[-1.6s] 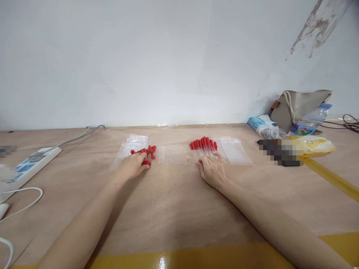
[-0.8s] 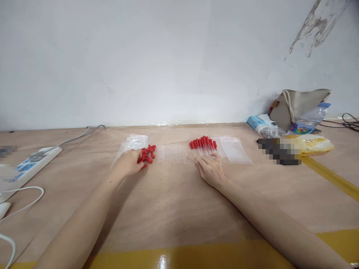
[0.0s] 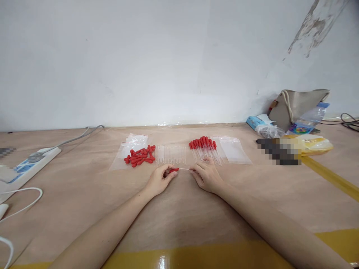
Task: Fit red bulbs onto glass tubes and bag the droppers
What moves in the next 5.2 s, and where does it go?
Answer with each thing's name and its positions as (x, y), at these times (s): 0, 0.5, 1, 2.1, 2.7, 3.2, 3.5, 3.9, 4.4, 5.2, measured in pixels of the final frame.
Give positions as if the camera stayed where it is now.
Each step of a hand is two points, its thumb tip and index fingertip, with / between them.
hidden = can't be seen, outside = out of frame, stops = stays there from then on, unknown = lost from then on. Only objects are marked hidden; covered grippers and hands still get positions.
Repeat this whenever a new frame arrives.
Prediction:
red rubber bulb: hidden (153, 173) (153, 173) hidden hidden (165, 170) (166, 170) (172, 171) (174, 175) (174, 181)
clear glass tube: hidden hidden hidden hidden hidden hidden (189, 156) (184, 170) (184, 174) (184, 179)
left hand: (176, 172)/(177, 170) (178, 175)/(181, 177) (179, 176)/(180, 177) (160, 170)/(155, 167) (152, 168)/(150, 168) (168, 171)/(168, 171) (169, 172)/(170, 170) (175, 174)/(177, 170) (176, 176)/(179, 176) (179, 182)/(180, 183)
right hand: (193, 170)/(191, 172) (193, 171)/(188, 173) (191, 172)/(189, 175) (200, 149)/(201, 154) (190, 150)/(192, 153) (185, 153)/(186, 156) (189, 155)/(189, 156) (191, 173)/(187, 171) (190, 176)/(184, 174) (188, 178)/(185, 180)

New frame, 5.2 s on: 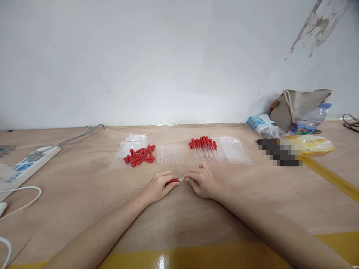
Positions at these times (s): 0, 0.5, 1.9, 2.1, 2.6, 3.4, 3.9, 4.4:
red rubber bulb: (173, 181) (176, 171) (185, 147) stops
clear glass tube: (183, 179) (187, 175) hidden hidden (190, 156) stops
red rubber bulb: hidden hidden hidden hidden (151, 158) (173, 169) (172, 173) (174, 179)
clear glass tube: hidden hidden hidden hidden (196, 159) (187, 169) (185, 174) (185, 178)
left hand: (179, 182)/(180, 183) (173, 175)/(175, 166) (160, 165)/(159, 165) (152, 159)/(151, 156) (153, 159)/(155, 157) (175, 171)/(172, 169) (176, 175)/(178, 173) (179, 180)/(181, 181)
right hand: (188, 178)/(185, 180) (190, 174)/(190, 176) (185, 153)/(188, 157) (185, 153)/(187, 156) (198, 160)/(195, 157) (193, 172)/(189, 172) (191, 174)/(186, 174) (191, 177)/(187, 179)

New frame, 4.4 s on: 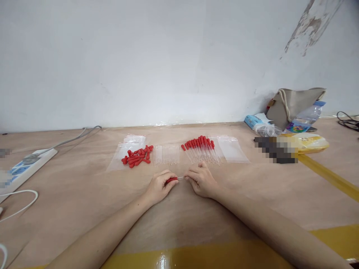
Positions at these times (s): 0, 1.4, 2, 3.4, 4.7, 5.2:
red rubber bulb: hidden hidden hidden (171, 173) (174, 179) (181, 156)
clear glass tube: hidden hidden hidden (183, 173) (183, 178) (190, 163)
left hand: (177, 180)/(179, 182) (170, 176)/(172, 175) (150, 161)/(149, 160) (174, 174)/(173, 174) (177, 180)/(177, 181) (169, 174)/(171, 165)
right hand: (188, 177)/(185, 179) (190, 150)/(195, 154) (178, 153)/(181, 155) (190, 174)/(187, 174) (187, 177)/(186, 179) (192, 164)/(192, 167)

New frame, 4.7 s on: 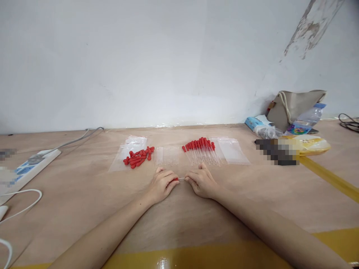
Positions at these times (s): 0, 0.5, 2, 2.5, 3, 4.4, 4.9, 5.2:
red rubber bulb: (175, 179) (182, 157) hidden hidden hidden hidden hidden hidden
clear glass tube: (184, 179) (191, 164) hidden hidden hidden hidden hidden hidden
red rubber bulb: hidden hidden hidden hidden (142, 147) (169, 172) (169, 172) (171, 176)
clear glass tube: hidden hidden hidden (195, 162) (195, 163) (182, 167) (180, 172) (180, 174)
left hand: (178, 181)/(179, 182) (170, 175)/(172, 165) (150, 154)/(148, 151) (152, 150)/(149, 148) (146, 147)/(145, 151) (171, 174)/(173, 173) (171, 174)/(173, 174) (174, 178)/(174, 178)
right hand: (188, 178)/(187, 180) (193, 165)/(193, 168) (180, 155)/(181, 159) (199, 165)/(200, 167) (198, 166)/(200, 169) (187, 170)/(185, 169) (186, 173)/(183, 173) (186, 174)/(182, 174)

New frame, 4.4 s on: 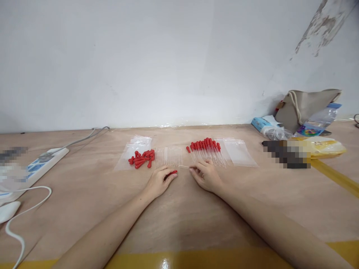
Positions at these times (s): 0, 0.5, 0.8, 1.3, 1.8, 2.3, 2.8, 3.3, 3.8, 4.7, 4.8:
red rubber bulb: (173, 173) (173, 172) (176, 177) (175, 180) (177, 177) hidden hidden hidden hidden hidden hidden
clear glass tube: (187, 167) (185, 173) (185, 175) (185, 178) (188, 177) hidden hidden hidden hidden hidden hidden
red rubber bulb: hidden hidden hidden hidden hidden hidden hidden hidden (149, 153) (177, 172) (176, 172)
clear glass tube: hidden hidden hidden hidden hidden hidden hidden hidden (190, 153) (189, 172) (189, 174)
left hand: (176, 174)/(178, 173) (176, 174)/(178, 174) (179, 178)/(179, 179) (180, 181)/(179, 181) (178, 179)/(179, 172) (174, 176)/(175, 173) (170, 170)/(169, 169) (149, 154)/(153, 147) (150, 154)/(151, 153) (176, 173)/(182, 171) (177, 174)/(181, 172)
right hand: (192, 170)/(190, 170) (191, 174)/(187, 174) (191, 174)/(187, 175) (190, 178)/(188, 180) (192, 175)/(193, 177) (197, 148)/(198, 155) (185, 154)/(188, 158) (182, 156)/(185, 158) (192, 158)/(194, 161) (195, 175)/(190, 173) (194, 176)/(189, 174)

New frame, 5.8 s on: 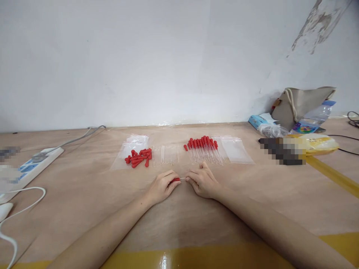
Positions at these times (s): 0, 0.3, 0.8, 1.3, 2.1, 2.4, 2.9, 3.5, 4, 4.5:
red rubber bulb: (176, 179) (176, 176) (194, 151) hidden hidden hidden hidden hidden hidden hidden
red rubber bulb: hidden hidden hidden hidden hidden hidden hidden (155, 147) (168, 171) (170, 172)
clear glass tube: hidden hidden hidden hidden hidden hidden (193, 164) (193, 160) (185, 167) (183, 172)
clear zip bag with loose red bulbs: (132, 155) (132, 155) (132, 155) (132, 155) (135, 154) (142, 154) (145, 155) stops
left hand: (180, 181)/(181, 183) (178, 178)/(180, 179) (173, 175)/(171, 179) (173, 176)/(173, 178) (145, 154)/(143, 149) (155, 154)/(151, 150) (162, 148)/(161, 147) (159, 148)/(158, 144) (173, 172)/(167, 171) (174, 174)/(176, 171)
right hand: (188, 178)/(189, 181) (188, 177)/(188, 179) (191, 150)/(193, 157) (184, 151)/(188, 156) (195, 168)/(198, 172) (198, 168)/(200, 171) (195, 166)/(198, 168) (198, 163)/(200, 165) (191, 169)/(185, 167) (189, 173)/(183, 172)

